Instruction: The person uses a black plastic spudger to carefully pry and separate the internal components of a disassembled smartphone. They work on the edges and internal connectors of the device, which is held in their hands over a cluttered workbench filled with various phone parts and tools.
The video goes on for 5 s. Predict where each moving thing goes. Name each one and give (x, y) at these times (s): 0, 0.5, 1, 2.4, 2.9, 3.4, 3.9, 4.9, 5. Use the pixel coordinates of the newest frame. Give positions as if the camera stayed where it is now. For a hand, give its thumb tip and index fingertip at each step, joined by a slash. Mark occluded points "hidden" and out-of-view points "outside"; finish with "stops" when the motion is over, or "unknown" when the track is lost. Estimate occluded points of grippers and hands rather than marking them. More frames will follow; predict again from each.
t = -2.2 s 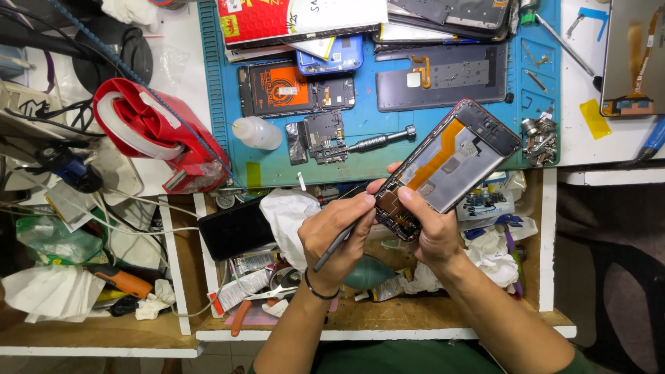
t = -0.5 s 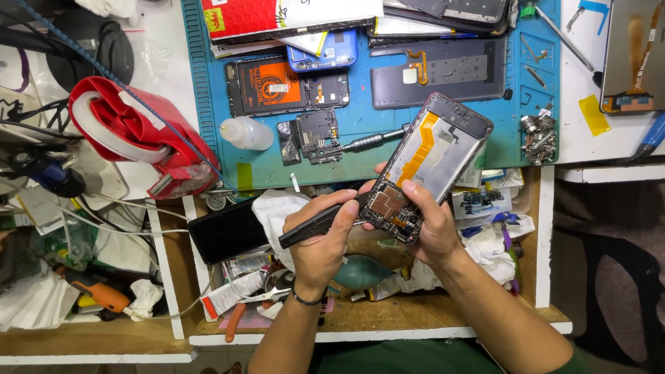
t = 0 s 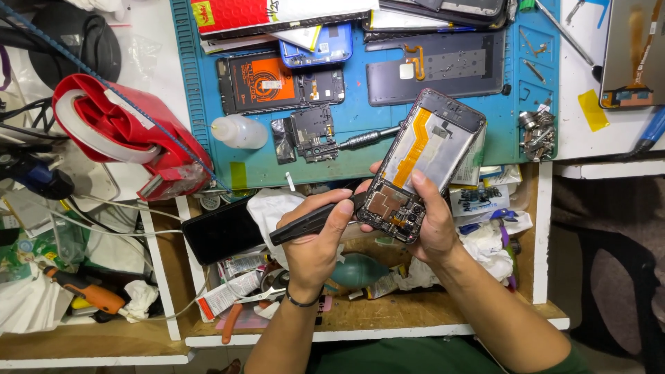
opened smartphone with orange flex cable: (421, 165) (422, 166) (425, 165) (421, 167) (422, 166) (423, 164) (431, 163) (463, 169) (465, 170)
black plastic spudger: (314, 221) (314, 222) (315, 219) (322, 226) (290, 222) (294, 221) (317, 231) (311, 228) (309, 229)
left hand: (347, 201)/(346, 189) (346, 203)/(346, 191) (349, 198)/(348, 187) (362, 211)/(360, 201) (318, 203)/(321, 194) (313, 204)/(316, 189) (348, 209)/(345, 198) (329, 207)/(335, 202) (332, 206)/(340, 208)
right hand: (415, 172)/(372, 167) (417, 173)/(372, 168) (401, 178)/(373, 162) (391, 185)/(369, 170) (400, 180)/(372, 168) (405, 178)/(375, 163) (413, 176)/(382, 152) (436, 185)/(420, 141) (439, 187)/(424, 141)

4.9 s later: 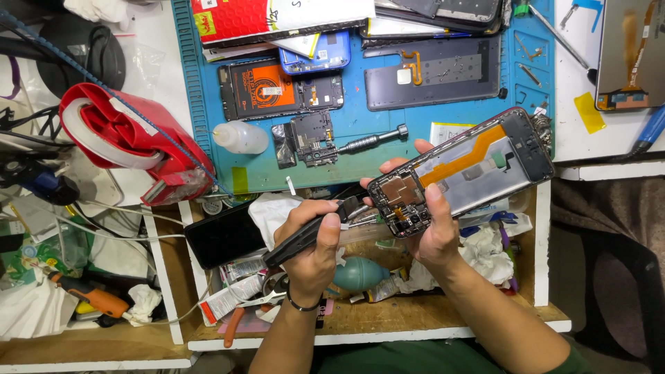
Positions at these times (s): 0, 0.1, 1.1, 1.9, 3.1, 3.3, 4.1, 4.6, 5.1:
opened smartphone with orange flex cable: (460, 171) (462, 173) (472, 188) (413, 224) (400, 241) (399, 239) (392, 217) stops
black plastic spudger: (310, 232) (309, 233) (330, 229) (254, 210) (250, 229) (270, 230) (292, 231) stops
left hand: (328, 210)/(334, 205) (330, 210)/(339, 212) (391, 232)/(356, 240) (313, 213)/(285, 221) (240, 216)/(273, 209) (278, 212)/(286, 198) (310, 214)/(302, 199) (312, 214)/(305, 200) (312, 216)/(308, 201)
right hand: (433, 187)/(417, 144) (437, 189)/(421, 144) (447, 206)/(446, 146) (423, 197)/(407, 178) (408, 172)/(348, 169) (410, 171)/(352, 165) (421, 158)/(370, 144) stops

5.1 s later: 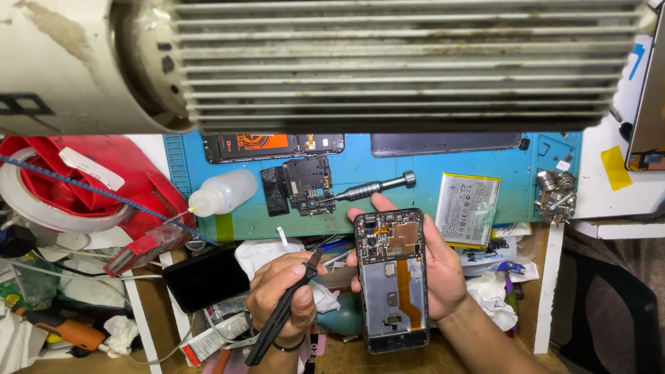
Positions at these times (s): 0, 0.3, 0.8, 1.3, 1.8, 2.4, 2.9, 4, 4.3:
black plastic spudger: (284, 306) (283, 310) (281, 314) (281, 319) (282, 321) (302, 297) (308, 298) stops
left hand: (304, 290)/(299, 269) (304, 293)/(299, 272) (302, 296)/(300, 276) (304, 301)/(301, 281) (304, 305)/(301, 281) (328, 281)/(321, 251) (334, 276)/(331, 249) stops
right hand: (425, 214)/(373, 194) (426, 216)/(374, 196) (426, 220)/(374, 200) (425, 219)/(373, 199) (423, 220)/(372, 200) (419, 225)/(368, 204) (414, 223)/(363, 206) stops

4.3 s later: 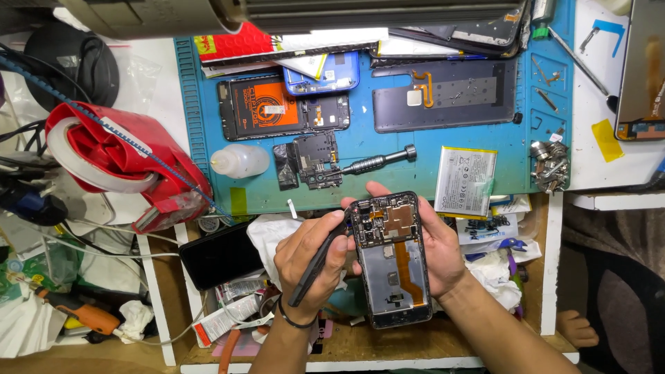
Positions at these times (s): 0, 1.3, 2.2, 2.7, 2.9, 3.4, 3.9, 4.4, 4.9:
opened smartphone with orange flex cable: (391, 259) (390, 258) (397, 264) (395, 263) (394, 263) (393, 261) (393, 263) (394, 263) (396, 318)
black plastic spudger: (318, 262) (319, 262) (320, 260) (319, 261) (319, 261) (319, 262) (320, 261) (321, 262) (258, 256)
left hand: (342, 241)/(340, 216) (342, 241)/(338, 216) (343, 240)/(338, 215) (343, 240)/(338, 216) (343, 241)/(338, 216) (342, 241)/(339, 216) (343, 241)/(340, 215) (345, 242)/(339, 215) (280, 253)/(246, 229)
right hand: (416, 198)/(366, 183) (418, 198)/(367, 184) (420, 198)/(365, 185) (418, 197)/(365, 185) (417, 198)/(365, 184) (418, 197)/(367, 183) (419, 197)/(366, 183) (419, 196)/(366, 182) (368, 284)/(319, 300)

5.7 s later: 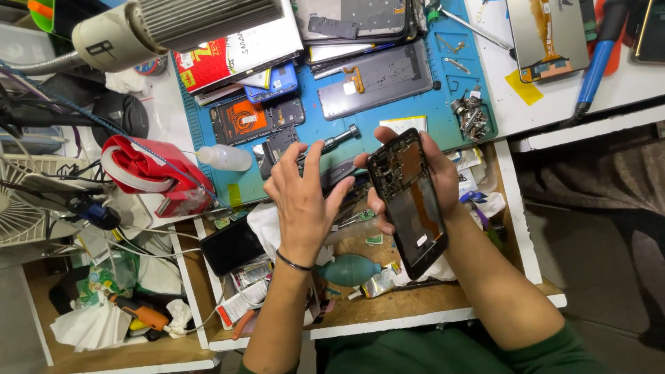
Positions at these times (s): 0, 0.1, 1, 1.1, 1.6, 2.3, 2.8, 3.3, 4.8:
opened smartphone with orange flex cable: (407, 202) (403, 203) (344, 218) (344, 218) (341, 217) (343, 219) (342, 219) (342, 216) (352, 210)
metal precision screwdriver: (335, 142) (335, 141) (278, 217) (278, 219) (285, 216) (288, 215) (288, 216) (311, 198) (326, 181)
left hand: (348, 180)/(320, 145) (339, 162)/(329, 135) (286, 219)/(251, 219) (285, 221)/(247, 223) (302, 213)/(274, 205) (298, 214)/(269, 207) (299, 215)/(269, 208) (318, 202)/(297, 202) (347, 179)/(326, 151)
right hand: (422, 134)/(376, 127) (418, 137)/(369, 129) (357, 162)/(317, 161) (358, 161)/(319, 160) (356, 162)/(319, 163) (358, 164)/(321, 163) (357, 164)/(319, 163) (357, 165)/(320, 158) (373, 153)/(330, 146)

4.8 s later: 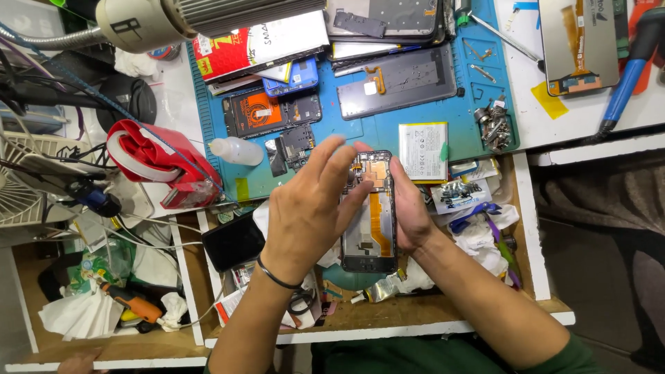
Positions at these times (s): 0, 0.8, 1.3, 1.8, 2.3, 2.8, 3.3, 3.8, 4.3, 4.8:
metal precision screwdriver: (349, 181) (346, 178) (347, 181) (339, 180) (335, 181) (344, 181) (347, 181) stops
left hand: (374, 181)/(357, 150) (362, 180)/(347, 155) (357, 183)/(354, 148) (347, 187)/(353, 157) (345, 187)/(346, 157) (348, 189)/(353, 164) (348, 190)/(355, 170) (363, 174)/(350, 178) (370, 184)/(354, 165) (366, 185)/(355, 153)

